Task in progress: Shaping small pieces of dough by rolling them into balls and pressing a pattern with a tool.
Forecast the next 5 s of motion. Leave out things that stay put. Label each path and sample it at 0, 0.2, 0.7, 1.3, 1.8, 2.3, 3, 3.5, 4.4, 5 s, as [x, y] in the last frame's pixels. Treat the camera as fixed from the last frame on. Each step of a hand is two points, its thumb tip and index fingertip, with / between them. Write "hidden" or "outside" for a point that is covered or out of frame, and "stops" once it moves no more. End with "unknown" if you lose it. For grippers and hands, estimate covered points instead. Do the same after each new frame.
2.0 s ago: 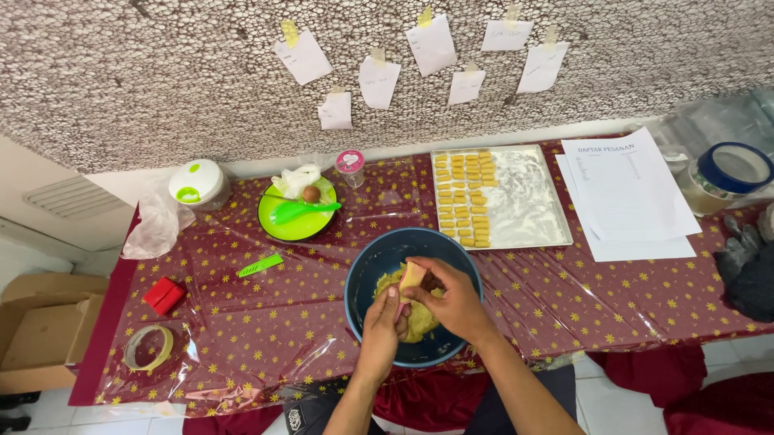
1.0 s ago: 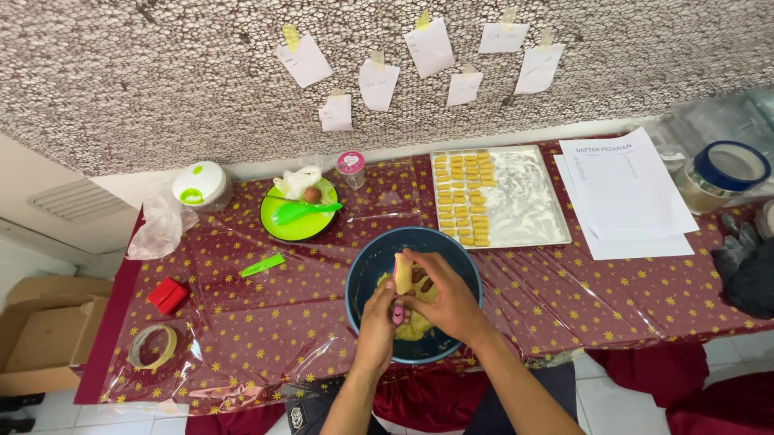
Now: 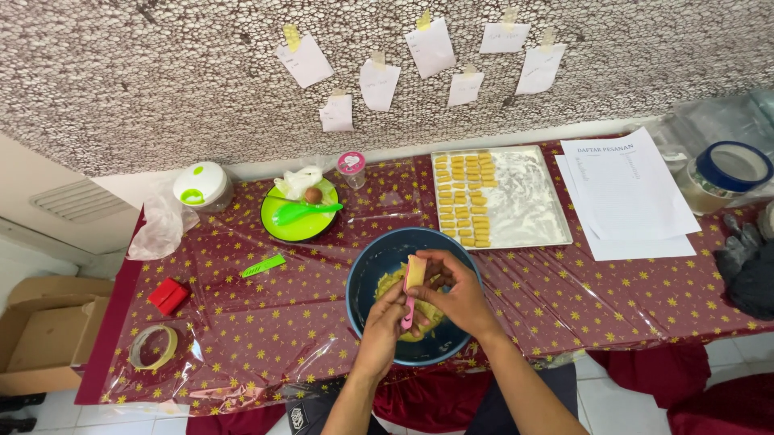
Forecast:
pink ridged plastic dough paddle: [410, 300] [411, 299] [415, 297] [414, 297] [417, 292] [419, 293] stops
right hand: [410, 290]/[414, 257] [412, 288]/[415, 256] [414, 285]/[420, 258] [412, 288]/[418, 259] [417, 280]/[424, 261] [426, 272]/[424, 264] [423, 276]/[427, 263] [423, 278]/[426, 261] [428, 267]/[431, 266] [429, 267]/[432, 268]

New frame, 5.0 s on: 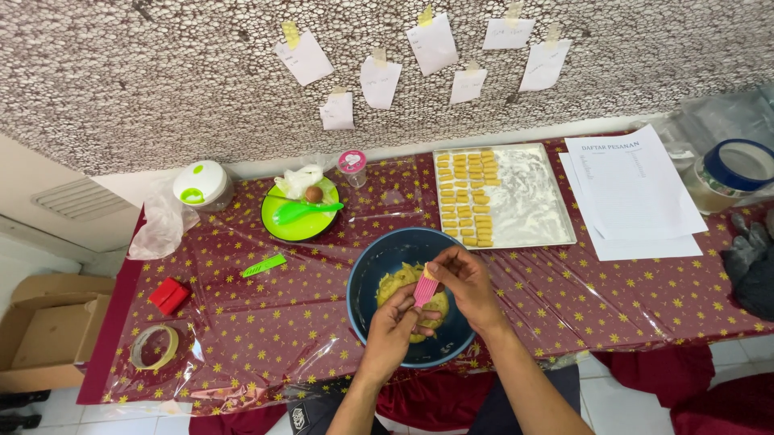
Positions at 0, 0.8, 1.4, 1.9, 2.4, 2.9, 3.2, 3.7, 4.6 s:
small yellow dough piece: [431, 271] [429, 268] [429, 266] [423, 261] [426, 261] [437, 267] [451, 265] [494, 193] [492, 184]
right hand: [431, 267]/[433, 268] [431, 266]/[432, 266] [436, 261]/[436, 265] [427, 270]/[424, 259] [433, 269]/[427, 257] [439, 269]/[432, 263] [453, 267]/[445, 258] [494, 197]/[495, 193] [497, 191]/[490, 182]

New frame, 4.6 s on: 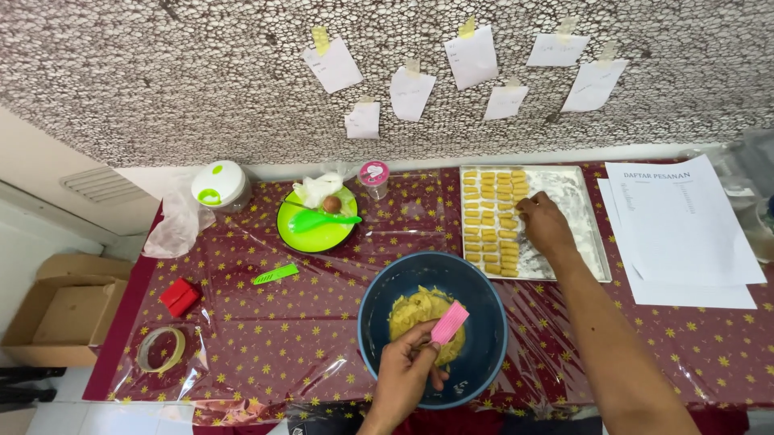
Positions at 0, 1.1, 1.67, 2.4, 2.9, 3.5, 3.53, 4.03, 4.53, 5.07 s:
pink ridged plastic dough paddle: [449, 324] [409, 303] [394, 290] [393, 288] [396, 292] [393, 295] [392, 295] [394, 276] [384, 282] [389, 295]
small yellow dough piece: hidden hidden hidden hidden [427, 321] [429, 295] [427, 296] [417, 322] [407, 350] hidden
left hand: [436, 343]/[444, 318] [405, 324]/[410, 309] [390, 312]/[396, 304] [388, 312]/[393, 302] [392, 316]/[397, 307] [391, 315]/[396, 309] [390, 316]/[396, 310] [395, 288]/[411, 285] [388, 295]/[405, 289] [398, 287]/[363, 288]
right hand: [526, 215]/[518, 204] [486, 243]/[485, 233] [427, 335]/[419, 322] [425, 341]/[414, 329] [424, 330]/[420, 326] [433, 294]/[427, 288] [435, 293]/[427, 288] [404, 342]/[403, 330] [420, 349]/[407, 346] [374, 409]/[351, 331]

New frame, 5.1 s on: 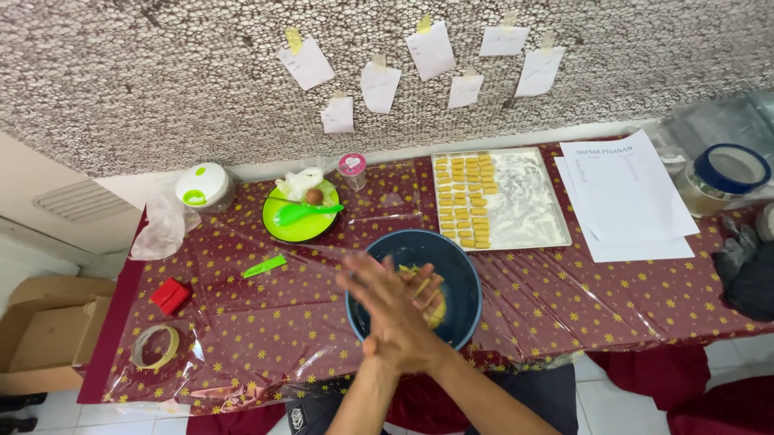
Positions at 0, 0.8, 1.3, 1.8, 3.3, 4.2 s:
pink ridged plastic dough paddle: [374, 265] [384, 280] [358, 276] [337, 273] [358, 263] [380, 277]
left hand: [381, 257]/[348, 254] [357, 283]/[402, 286] [348, 288]/[359, 261] [356, 269]/[369, 265] [360, 265]/[380, 262] [371, 281]/[422, 283]
right hand: [367, 349]/[341, 290] [359, 385]/[321, 300] [362, 349]/[332, 280] [384, 313]/[376, 295] [370, 327]/[353, 285] [335, 417]/[292, 354]

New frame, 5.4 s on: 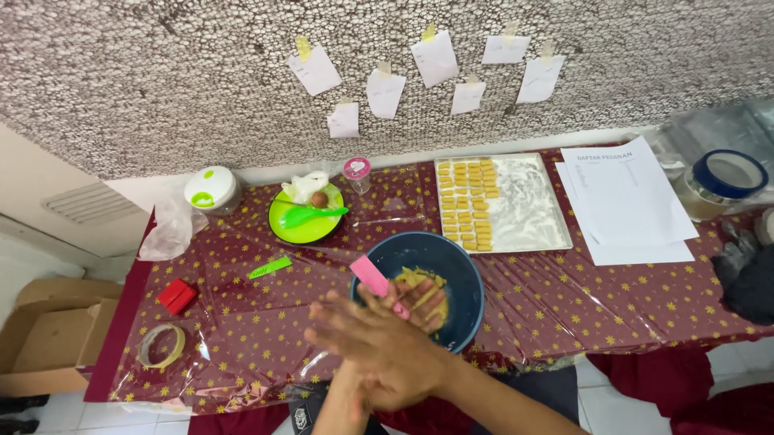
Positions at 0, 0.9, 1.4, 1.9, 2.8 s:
pink ridged plastic dough paddle: [371, 277] [387, 265] [365, 273] [371, 263] [388, 240]
left hand: [369, 281]/[406, 286] [385, 297]/[428, 279] [356, 308]/[391, 274] [390, 278]/[413, 268] [387, 270]/[428, 249]
right hand: [350, 407]/[311, 334] [351, 369]/[324, 295] [359, 383]/[325, 308] [359, 403]/[316, 319] [367, 354]/[336, 268]

